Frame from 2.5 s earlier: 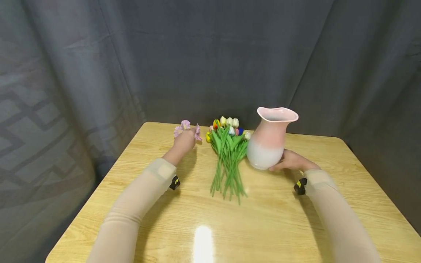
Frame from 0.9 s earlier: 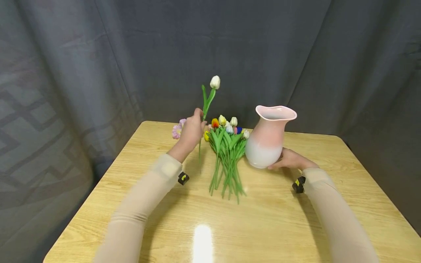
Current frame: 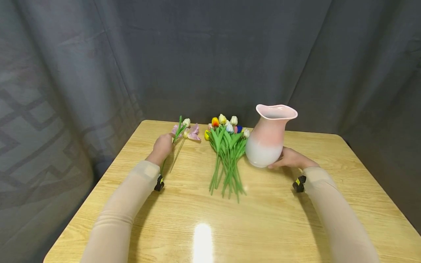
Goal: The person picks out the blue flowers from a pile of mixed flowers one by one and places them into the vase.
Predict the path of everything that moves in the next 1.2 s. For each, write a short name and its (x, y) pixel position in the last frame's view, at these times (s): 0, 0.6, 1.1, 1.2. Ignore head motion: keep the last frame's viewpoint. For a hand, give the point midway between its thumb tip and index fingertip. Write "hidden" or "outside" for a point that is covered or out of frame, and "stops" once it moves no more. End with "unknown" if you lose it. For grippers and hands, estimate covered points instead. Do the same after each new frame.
left hand: (175, 140) (171, 148) (199, 133) unknown

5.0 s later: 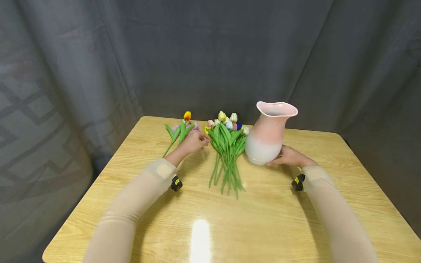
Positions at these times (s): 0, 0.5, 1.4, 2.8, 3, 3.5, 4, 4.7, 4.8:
pale pink tulip: (218, 145) (218, 146) (204, 114) (192, 140) stops
left hand: (211, 142) (224, 151) (207, 122) (192, 144) (197, 141) (233, 146) (238, 155) stops

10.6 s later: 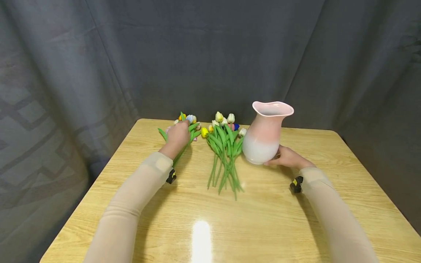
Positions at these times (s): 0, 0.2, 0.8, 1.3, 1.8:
yellow-white tulip: (221, 140) (221, 140) (221, 140) (221, 141) (213, 128)
left hand: (189, 129) (206, 131) (226, 150) (225, 151) (216, 134)

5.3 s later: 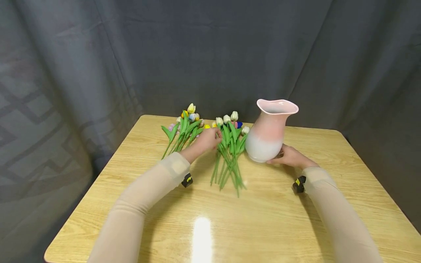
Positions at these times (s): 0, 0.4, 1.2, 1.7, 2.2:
white tulip: (227, 142) (227, 142) (227, 143) (222, 142) (212, 122)
left hand: (223, 139) (225, 156) (228, 155) (224, 145) (215, 127)

